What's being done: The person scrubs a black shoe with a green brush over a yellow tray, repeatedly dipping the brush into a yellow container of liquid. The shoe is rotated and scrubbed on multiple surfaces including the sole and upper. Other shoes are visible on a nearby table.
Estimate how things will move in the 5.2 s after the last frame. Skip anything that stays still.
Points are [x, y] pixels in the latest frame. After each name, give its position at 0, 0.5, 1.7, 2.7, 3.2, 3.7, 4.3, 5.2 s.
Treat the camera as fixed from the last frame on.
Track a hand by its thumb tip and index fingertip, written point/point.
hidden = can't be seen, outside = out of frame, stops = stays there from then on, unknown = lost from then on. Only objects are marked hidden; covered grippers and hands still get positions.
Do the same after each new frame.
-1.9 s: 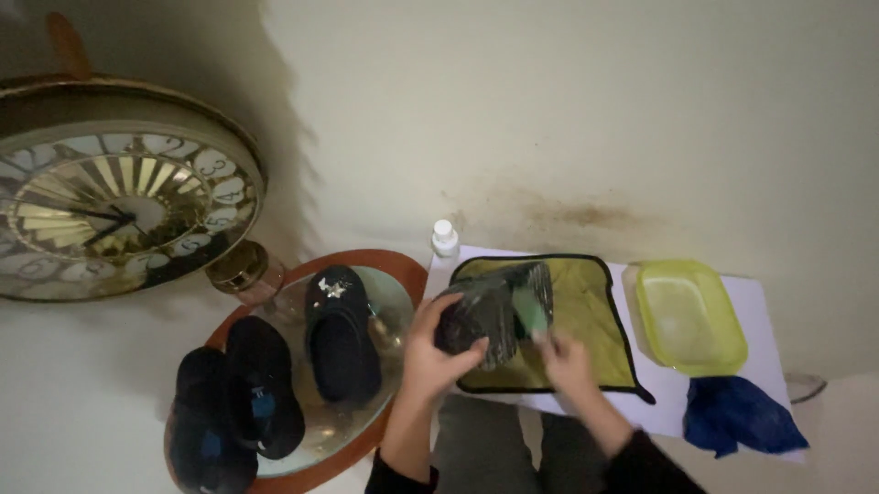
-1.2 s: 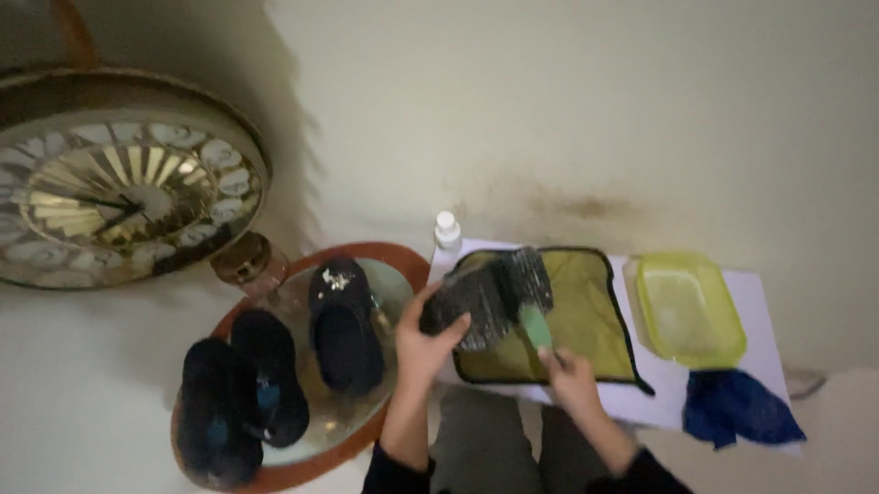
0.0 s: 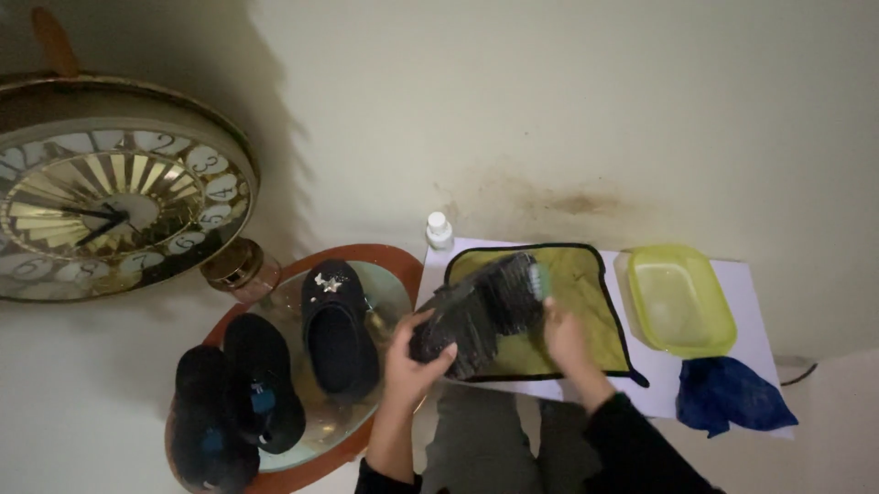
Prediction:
black shoe with ridged sole: [477, 314] [481, 319] [513, 319] [509, 321] [508, 316] stops
green scrub brush: [541, 290] [545, 277] [580, 331] [569, 341] [590, 319] [577, 297] [571, 304] [540, 288]
left hand: [456, 348]/[432, 313] [453, 360]/[436, 327] [473, 349]/[449, 320] [468, 344]/[447, 317] [479, 363]/[450, 300] [484, 381]/[462, 306] [478, 377]/[457, 301] [485, 370]/[461, 296]
right hand: [546, 308]/[543, 330] [552, 280]/[557, 295] [576, 346]/[573, 362] [573, 361]/[573, 382] [589, 335]/[599, 346] [581, 310]/[583, 325] [579, 322]/[582, 333] [543, 305]/[551, 319]

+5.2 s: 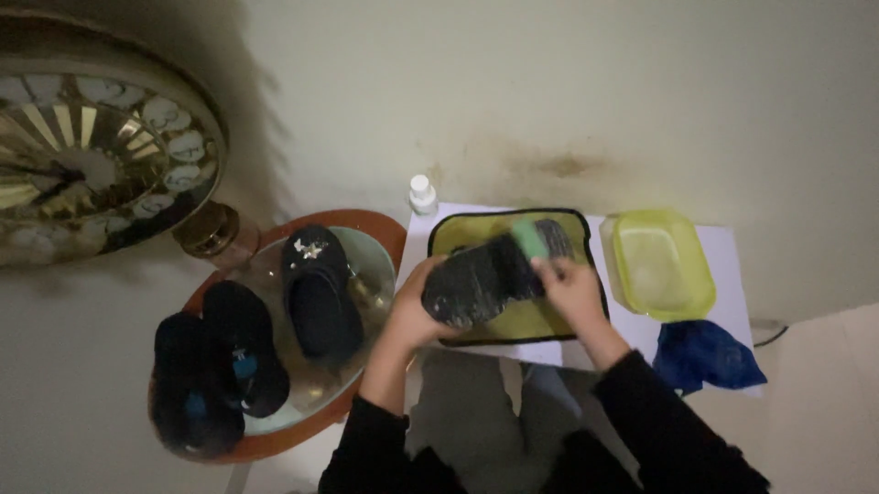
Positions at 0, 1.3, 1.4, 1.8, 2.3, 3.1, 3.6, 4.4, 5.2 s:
green scrub brush: [533, 247] [559, 255] [558, 243] [552, 240] [546, 263] [551, 296] [586, 273] [578, 264] [563, 233]
left hand: [476, 327]/[453, 254] [462, 343]/[448, 265] [467, 340]/[450, 262] [461, 334]/[448, 258] [467, 333]/[446, 254] [468, 339]/[448, 259] [466, 333]/[451, 261] stops
right hand: [535, 264]/[543, 278] [567, 274]/[572, 276] [564, 264]/[567, 270] [556, 256]/[561, 268] [552, 280]/[557, 288] [555, 313]/[557, 319] [593, 289]/[594, 298] [576, 280]/[580, 298] [561, 246]/[564, 263]

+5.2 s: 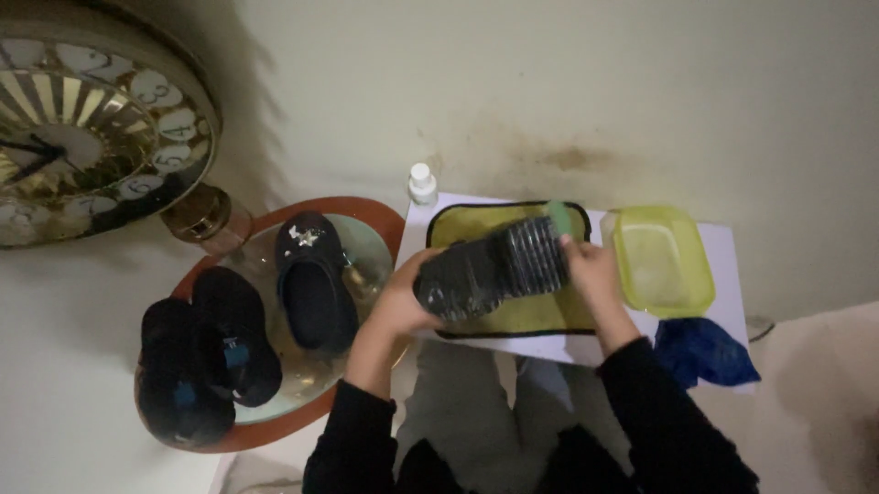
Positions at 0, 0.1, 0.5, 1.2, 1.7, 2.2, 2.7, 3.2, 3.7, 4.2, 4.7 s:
black shoe with ridged sole: [493, 268] [487, 268] [495, 272] [496, 268] [493, 266] [494, 262] [506, 260] [505, 253] [503, 253] [501, 262] [500, 264]
green scrub brush: [562, 226] [553, 232] [585, 264] [567, 284] [570, 277] [552, 251] [515, 270] [487, 238] [474, 274] [480, 315] [513, 308]
left hand: [457, 325]/[446, 252] [457, 325]/[444, 250] [455, 329]/[443, 251] [453, 325]/[445, 251] [455, 324]/[445, 250] [465, 320]/[453, 245] [491, 314]/[461, 242] [490, 315]/[460, 240] [481, 315]/[461, 242] [474, 319]/[454, 245] [479, 322]/[453, 245]
right hand: [560, 239]/[562, 257] [554, 246]/[556, 261] [584, 278]/[585, 295] [566, 304]/[569, 318] [581, 297]/[580, 306] [555, 268]/[560, 275] [521, 294]/[531, 295] [500, 266]/[502, 266] [491, 308]/[490, 299] [499, 339]/[496, 323] [530, 322]/[532, 326]

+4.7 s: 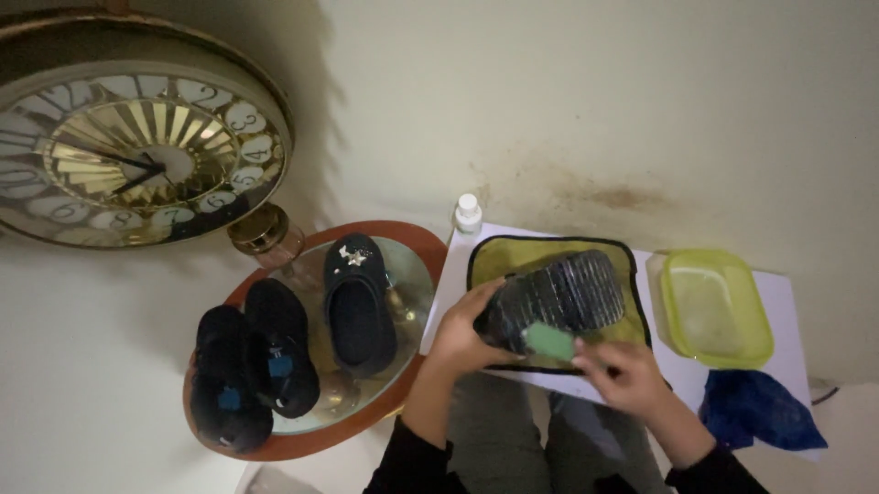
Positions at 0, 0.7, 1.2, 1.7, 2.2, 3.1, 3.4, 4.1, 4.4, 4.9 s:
green scrub brush: [559, 346] [525, 314] [541, 353] [557, 340] [547, 294] [532, 297] [559, 315] [528, 350] [525, 301] [517, 341]
left hand: [527, 357]/[504, 280] [523, 362]/[507, 288] [522, 356]/[506, 285] [520, 361]/[500, 286] [526, 360]/[506, 283] [530, 361]/[508, 287] [522, 358]/[502, 286] [513, 355]/[499, 283] [511, 355]/[498, 281] [507, 363]/[494, 283]
right hand: [576, 361]/[577, 365] [533, 341]/[538, 343] [552, 378]/[552, 368] [568, 359]/[572, 362] [550, 317]/[558, 319] [537, 318]/[537, 326] [572, 337]/[577, 339] [542, 374]/[540, 362] [537, 326]/[532, 332] [525, 366]/[527, 366]

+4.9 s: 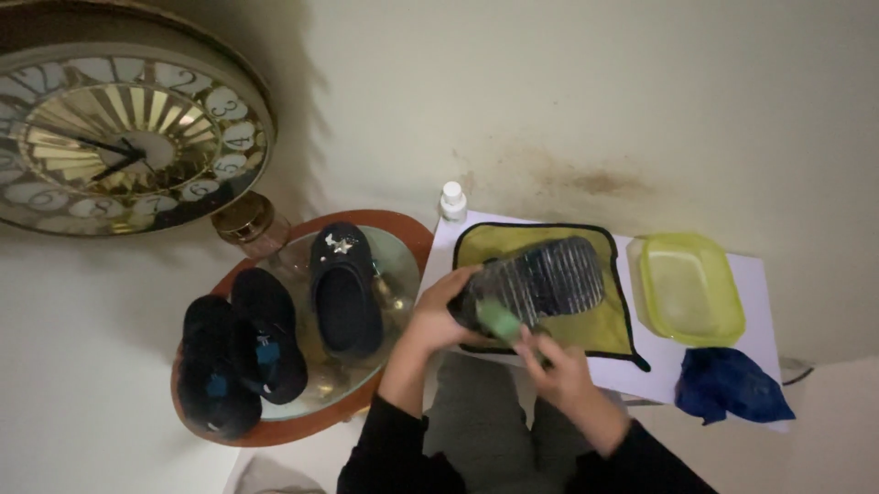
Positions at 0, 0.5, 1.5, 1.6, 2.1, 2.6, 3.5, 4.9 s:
green scrub brush: [507, 327] [527, 333] [583, 285] [587, 266] [557, 256] [563, 283] [566, 288] [611, 290]
left hand: [497, 346]/[484, 269] [493, 346]/[481, 272] [499, 343]/[484, 270] [498, 347]/[485, 272] [499, 340]/[481, 266] [486, 340]/[477, 275] [478, 348]/[478, 280] [492, 335]/[476, 267]
right hand: [515, 350]/[517, 351] [536, 354]/[541, 359] [577, 308]/[585, 318] [587, 281]/[596, 284] [561, 276]/[565, 280] [565, 297]/[570, 305] [561, 313]/[564, 311] [615, 307]/[619, 309]

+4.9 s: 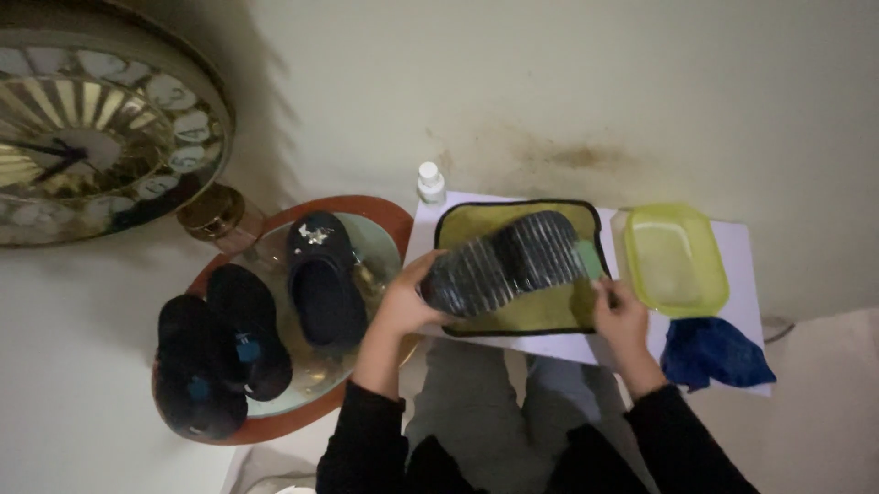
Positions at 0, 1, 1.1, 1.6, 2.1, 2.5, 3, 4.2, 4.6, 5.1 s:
black shoe with ridged sole: [500, 263] [503, 266] [503, 261] [504, 265] [499, 268] [500, 266] [495, 262] [502, 272] [506, 279] [506, 281]
green scrub brush: [592, 268] [566, 283] [571, 279] [566, 274] [588, 260] [584, 280] [573, 255] [582, 233] [579, 264] [590, 251]
left hand: [471, 322]/[452, 252] [475, 314]/[454, 246] [474, 317]/[453, 244] [473, 319]/[453, 247] [469, 323]/[454, 252] [468, 324]/[451, 253] [467, 322]/[451, 245] [461, 326]/[458, 254] [464, 334]/[462, 266] [456, 335]/[461, 274]
right hand: [596, 284]/[601, 286] [569, 304]/[574, 310] [579, 300]/[586, 303] [562, 296]/[570, 296] [589, 275]/[594, 280] [587, 295]/[586, 306] [574, 275]/[579, 280] [589, 249]/[591, 265] [575, 282]/[579, 292] [596, 264]/[599, 279]

